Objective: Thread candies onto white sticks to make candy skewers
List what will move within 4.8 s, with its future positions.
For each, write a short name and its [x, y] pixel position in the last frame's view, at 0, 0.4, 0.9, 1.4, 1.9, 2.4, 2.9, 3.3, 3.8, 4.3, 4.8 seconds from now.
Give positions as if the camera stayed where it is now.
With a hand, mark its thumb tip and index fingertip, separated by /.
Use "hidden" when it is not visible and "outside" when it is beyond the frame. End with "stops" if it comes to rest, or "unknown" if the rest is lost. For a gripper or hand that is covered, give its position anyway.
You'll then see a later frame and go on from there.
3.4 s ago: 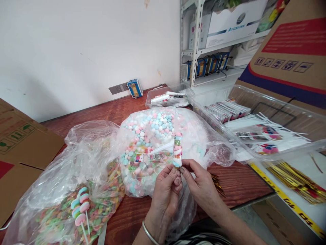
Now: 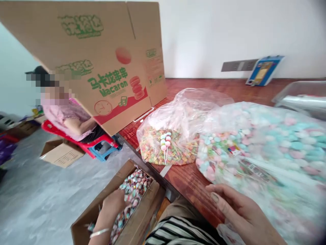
clear printed candy wrapper: [250, 167] [250, 167] [250, 160] [245, 178] [256, 169] [233, 173] [211, 163] [231, 169] [233, 166] [229, 168] [238, 168]
left hand: [132, 194]/[130, 193] [225, 201]/[233, 194] [255, 195]/[258, 193] [259, 180]/[254, 187] [260, 207]/[255, 201] [243, 172]/[229, 164] [223, 164]/[211, 158] [230, 163]/[224, 165] [236, 164]/[227, 166] [233, 166]/[225, 162] [238, 166]/[232, 160]
right hand: [212, 195]/[206, 193] [259, 208]/[248, 209] [261, 175]/[257, 174] [282, 196]/[288, 180] [289, 178]/[282, 187] [260, 183]/[258, 199] [235, 172]/[233, 180] [286, 195]/[262, 192] [265, 193]/[253, 183] [255, 190]/[244, 188] [259, 184]/[245, 170]

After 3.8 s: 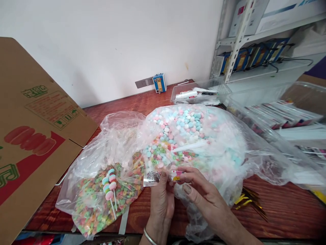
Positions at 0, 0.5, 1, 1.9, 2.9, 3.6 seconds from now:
clear printed candy wrapper: [162, 177] [162, 180] [167, 174] [169, 176] [148, 184] outside
left hand: [165, 171]/[164, 174] [164, 174]/[161, 172] [166, 172]/[163, 167] [169, 171]/[167, 171] [136, 181]/[142, 186] outside
right hand: [184, 186]/[177, 181] [181, 187]/[176, 190] [181, 178]/[172, 170] [177, 176]/[170, 176] [181, 187]/[177, 178] [115, 203]/[116, 208]

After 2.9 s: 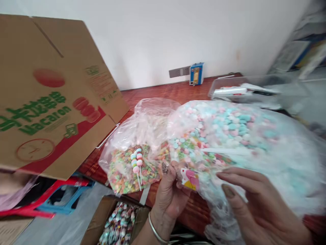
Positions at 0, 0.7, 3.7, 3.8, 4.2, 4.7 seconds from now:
clear printed candy wrapper: [178, 174] [80, 205] [146, 165] [147, 163] [166, 152] [173, 153]
candy skewer with blue, green and pink candies: [134, 164] [132, 166] hidden [177, 181] [184, 174] [196, 172]
left hand: [171, 167]/[172, 173] [64, 208]/[73, 209] [147, 160]/[147, 160] [151, 159]/[152, 159] [167, 147]/[167, 144] [179, 147]/[181, 151]
right hand: [224, 190]/[221, 179] [141, 178]/[141, 183] unknown

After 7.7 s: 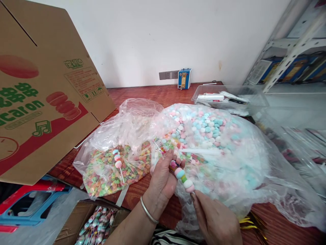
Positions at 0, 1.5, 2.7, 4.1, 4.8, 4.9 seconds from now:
clear printed candy wrapper: [165, 154] [171, 152] [167, 148] [172, 153] [168, 153] [169, 152]
candy skewer with blue, green and pink candies: [182, 177] [182, 173] [180, 174] [182, 170] stops
left hand: [172, 148]/[172, 154] [171, 147]/[175, 149] [168, 146]/[175, 152] [174, 147]/[180, 153] [168, 143]/[173, 149] [171, 145]/[176, 151]
right hand: [194, 201]/[191, 192] [194, 202]/[191, 193] [193, 193]/[182, 205] [195, 192]/[188, 189] [194, 195]/[188, 192] [194, 195]/[188, 191]

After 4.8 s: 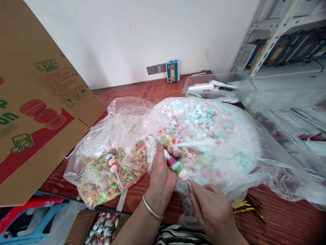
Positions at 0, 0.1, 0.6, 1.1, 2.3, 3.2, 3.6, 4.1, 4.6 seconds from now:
candy skewer with blue, green and pink candies: [178, 168] [178, 167] [179, 167] [182, 165] [184, 169] [182, 164] [177, 165] [166, 160] [166, 161]
left hand: [161, 141]/[166, 147] [164, 142]/[170, 149] [168, 146]/[169, 146] [172, 149]/[178, 147] [172, 152]/[176, 148] [172, 148]/[179, 150] [164, 138]/[167, 139] [162, 141]/[166, 141] [157, 139]/[160, 138]
right hand: [192, 190]/[186, 188] [192, 190]/[186, 187] [194, 190]/[187, 181] [197, 182]/[186, 187] [198, 182]/[193, 194] [194, 184]/[187, 179] [190, 185]/[183, 182] [186, 187]/[181, 187] [189, 188]/[186, 191]

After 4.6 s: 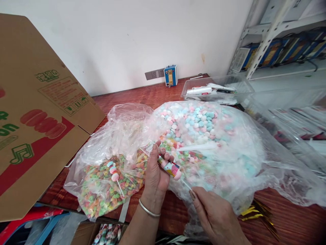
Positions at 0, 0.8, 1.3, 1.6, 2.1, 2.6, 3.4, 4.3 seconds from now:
clear printed candy wrapper: [160, 160] [169, 157] [168, 162] [171, 159] [181, 154] [183, 154] [180, 149] [179, 143]
candy skewer with blue, green and pink candies: [169, 167] [172, 161] [169, 163] [171, 160] [181, 154] [183, 154] [181, 151] [179, 145]
left hand: [159, 145]/[162, 143] [179, 154]/[180, 155] [166, 145]/[168, 145] [181, 153]/[183, 156] [190, 170]/[196, 173] [186, 169]/[189, 172] [185, 162]/[178, 159] [179, 154]/[178, 156]
right hand: [194, 195]/[191, 199] [191, 186]/[188, 192] [191, 194]/[188, 203] [190, 187]/[188, 196] [197, 182]/[192, 179] [193, 185]/[186, 177] [194, 176]/[182, 167] [188, 169]/[179, 159]

